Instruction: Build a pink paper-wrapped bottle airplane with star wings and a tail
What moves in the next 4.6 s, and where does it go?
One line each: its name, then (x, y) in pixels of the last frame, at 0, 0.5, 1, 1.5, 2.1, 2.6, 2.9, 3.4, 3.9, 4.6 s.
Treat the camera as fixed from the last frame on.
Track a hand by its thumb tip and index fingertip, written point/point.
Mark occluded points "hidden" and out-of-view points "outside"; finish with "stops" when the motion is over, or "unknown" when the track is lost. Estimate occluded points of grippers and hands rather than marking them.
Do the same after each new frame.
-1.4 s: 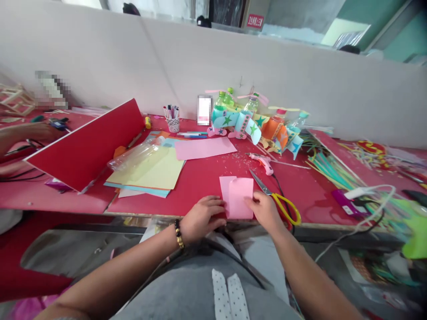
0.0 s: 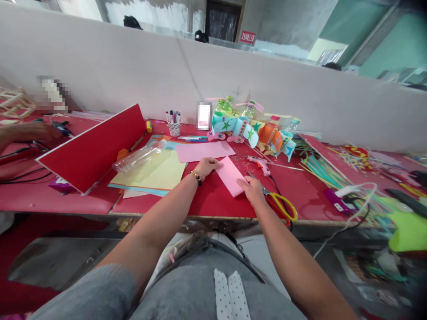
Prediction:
small pink paper strip: (231, 176) (231, 176) (231, 174) (233, 170) (228, 162) (232, 166) (232, 166) (231, 171) (231, 172) (230, 167)
left hand: (221, 160)/(220, 166) (219, 159)/(220, 163) (218, 158)/(219, 160) (217, 157)/(218, 158) (211, 153)/(211, 153) (216, 155)/(216, 156) (215, 155)/(216, 156) (217, 156)/(217, 158) (217, 155)/(217, 157) (214, 153)/(215, 155)
right hand: (237, 179)/(243, 187) (238, 179)/(244, 186) (239, 176)/(241, 182) (237, 179)/(242, 175) (245, 173)/(245, 179) (238, 176)/(238, 183) (238, 177)/(238, 183) (245, 172)/(242, 180) (243, 174)/(241, 179) (240, 175)/(238, 179)

